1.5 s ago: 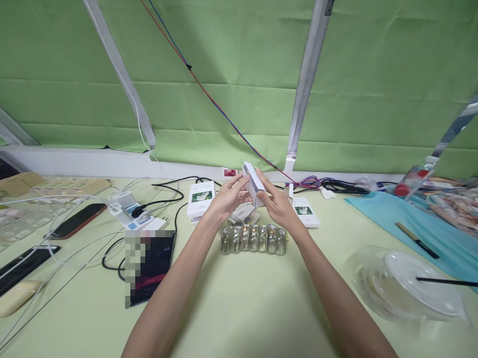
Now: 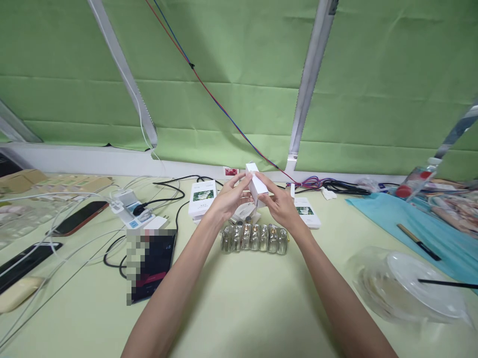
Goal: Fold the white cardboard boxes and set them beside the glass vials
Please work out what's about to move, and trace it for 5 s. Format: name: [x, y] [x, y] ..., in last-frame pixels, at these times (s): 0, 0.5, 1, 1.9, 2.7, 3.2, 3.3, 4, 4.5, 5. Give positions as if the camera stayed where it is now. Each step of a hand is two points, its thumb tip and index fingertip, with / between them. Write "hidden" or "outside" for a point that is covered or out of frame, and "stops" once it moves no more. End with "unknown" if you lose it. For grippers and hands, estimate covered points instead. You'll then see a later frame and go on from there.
white folded cardboard insert: [256, 183] [257, 183] [256, 183] [257, 186] [264, 194] [269, 192] [272, 188] [272, 187] [278, 184] [295, 178]
left hand: [256, 173]/[253, 174] [257, 174]/[252, 175] [257, 175]/[251, 177] [259, 180]/[251, 174] [267, 191]/[263, 174] [267, 195]/[261, 169] [266, 213]/[264, 170] [271, 210]/[271, 170] [276, 207]/[274, 175] [275, 207]/[274, 193]
right hand: [257, 192]/[253, 174] [257, 194]/[253, 175] [251, 201]/[254, 171] [257, 194]/[255, 181] [261, 202]/[257, 181] [264, 195]/[262, 181] [267, 188]/[268, 182] [264, 188]/[266, 183] [270, 185]/[273, 178] [286, 178]/[292, 174]

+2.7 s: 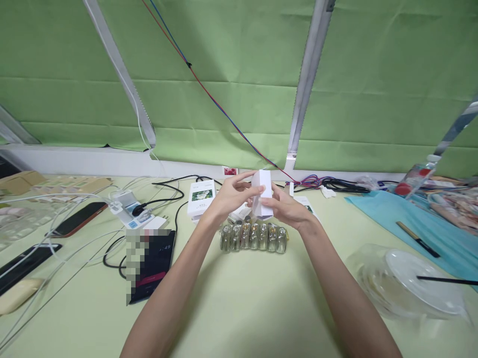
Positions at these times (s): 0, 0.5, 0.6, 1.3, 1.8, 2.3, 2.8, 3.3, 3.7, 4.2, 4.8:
white folded cardboard insert: [262, 193] [267, 191] [270, 187] [270, 186] [276, 183] [293, 177] [303, 172] [306, 172] [310, 170] [303, 170] [300, 167]
white cardboard box with flaps: hidden hidden hidden hidden [288, 210] [288, 210] [288, 210] [292, 207] [285, 200] [274, 195] [273, 199]
left hand: [265, 190]/[261, 173] [265, 194]/[259, 168] [264, 212]/[262, 169] [269, 209]/[269, 169] [275, 206]/[272, 174] [273, 206]/[272, 192] [287, 209]/[288, 195] [293, 207]/[298, 188] [288, 205]/[291, 184] [280, 206]/[282, 178] [283, 208]/[284, 177]
right hand: [259, 201]/[255, 180] [262, 194]/[260, 181] [265, 187]/[266, 181] [262, 187]/[264, 182] [268, 184]/[271, 177] [284, 177]/[290, 172] [295, 172]/[300, 171] [299, 170]/[302, 170] [301, 169]/[305, 169] [297, 168]/[297, 168] [296, 165]/[297, 163]

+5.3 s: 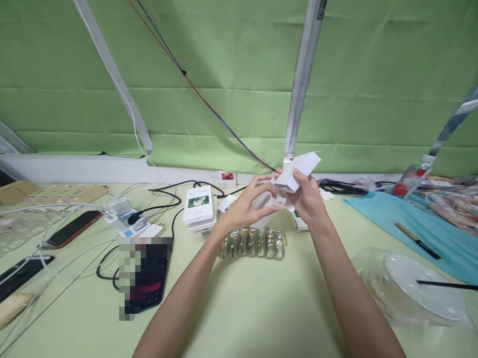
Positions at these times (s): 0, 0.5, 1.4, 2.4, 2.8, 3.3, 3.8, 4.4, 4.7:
white folded cardboard insert: [297, 172] [297, 172] [292, 173] [287, 176] [286, 176] [286, 177] stops
white cardboard box with flaps: [268, 206] [268, 206] [264, 210] stops
left hand: [280, 209]/[277, 200] [278, 209]/[278, 206] [279, 208]/[269, 194] [279, 205]/[264, 191] [279, 205]/[263, 190] [278, 206]/[264, 188] [276, 208]/[263, 187] [275, 208]/[268, 185] [275, 208]/[268, 185]
right hand: [292, 169]/[293, 167] [290, 170]/[292, 166] [282, 178]/[284, 167] [276, 184]/[281, 170] [276, 186]/[279, 168] [276, 186]/[278, 169] [274, 187]/[279, 175] stops

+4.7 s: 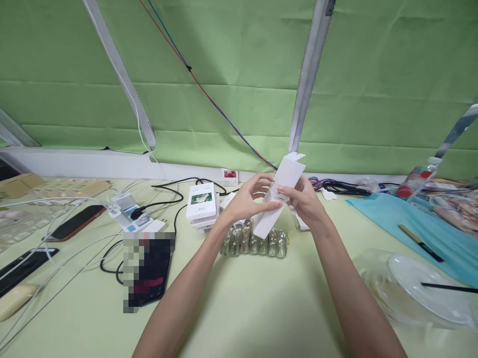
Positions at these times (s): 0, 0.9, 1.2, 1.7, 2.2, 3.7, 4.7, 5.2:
white cardboard box with flaps: [270, 211] [268, 211] [265, 209] [264, 208] stops
left hand: [280, 206]/[273, 184] [278, 211]/[276, 187] [275, 211]/[275, 190] [274, 212]/[273, 182] [274, 211]/[271, 179] [272, 208]/[267, 177] [275, 209]/[277, 169] [275, 209]/[276, 175]
right hand: [278, 186]/[283, 175] [293, 179]/[300, 159] [295, 178]/[299, 161] [296, 179]/[301, 162] [293, 180]/[296, 162] [275, 189]/[278, 171] [273, 192]/[273, 173] [272, 194]/[271, 174]

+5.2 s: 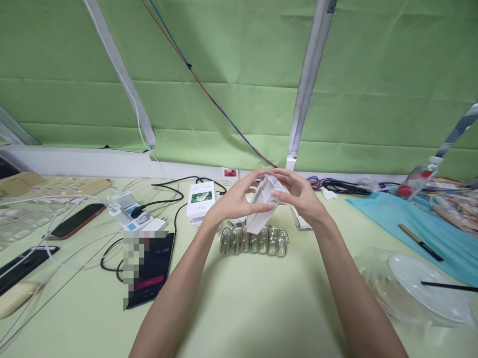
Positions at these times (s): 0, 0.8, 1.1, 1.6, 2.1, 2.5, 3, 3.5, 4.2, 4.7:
left hand: [275, 208]/[277, 174] [273, 210]/[276, 185] [273, 210]/[275, 187] [274, 211]/[275, 187] [274, 212]/[274, 188] [273, 211]/[274, 188] [273, 208]/[271, 188] [272, 205]/[269, 188] stops
right hand: [272, 193]/[271, 173] [271, 198]/[265, 177] [273, 197]/[266, 177] [274, 197]/[265, 178] [278, 198]/[267, 178] [279, 196]/[269, 178] [279, 193]/[268, 178] [277, 191]/[273, 190] stops

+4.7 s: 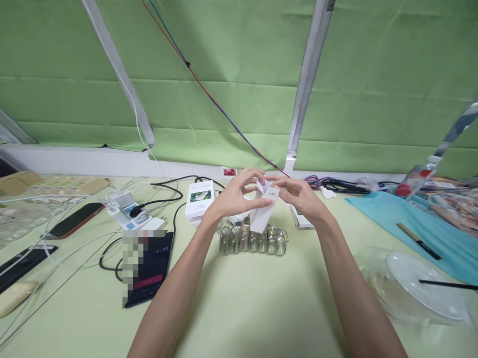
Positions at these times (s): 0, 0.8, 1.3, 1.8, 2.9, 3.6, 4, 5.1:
white cardboard box with flaps: [263, 205] [265, 202] [269, 196] [272, 194] [276, 198] [279, 203] [281, 212] [283, 211]
left hand: [272, 202]/[265, 188] [273, 201]/[264, 189] [277, 200]/[267, 186] [276, 202]/[270, 188] [267, 188]/[259, 184] [268, 190]/[260, 190] [270, 192]/[262, 191] [273, 195]/[263, 194]
right hand: [276, 189]/[271, 191] [275, 187]/[269, 187] [281, 176]/[281, 174] [282, 181]/[284, 173] [283, 192]/[285, 182] [286, 196]/[280, 192] [285, 205]/[277, 204] [289, 210]/[281, 210]

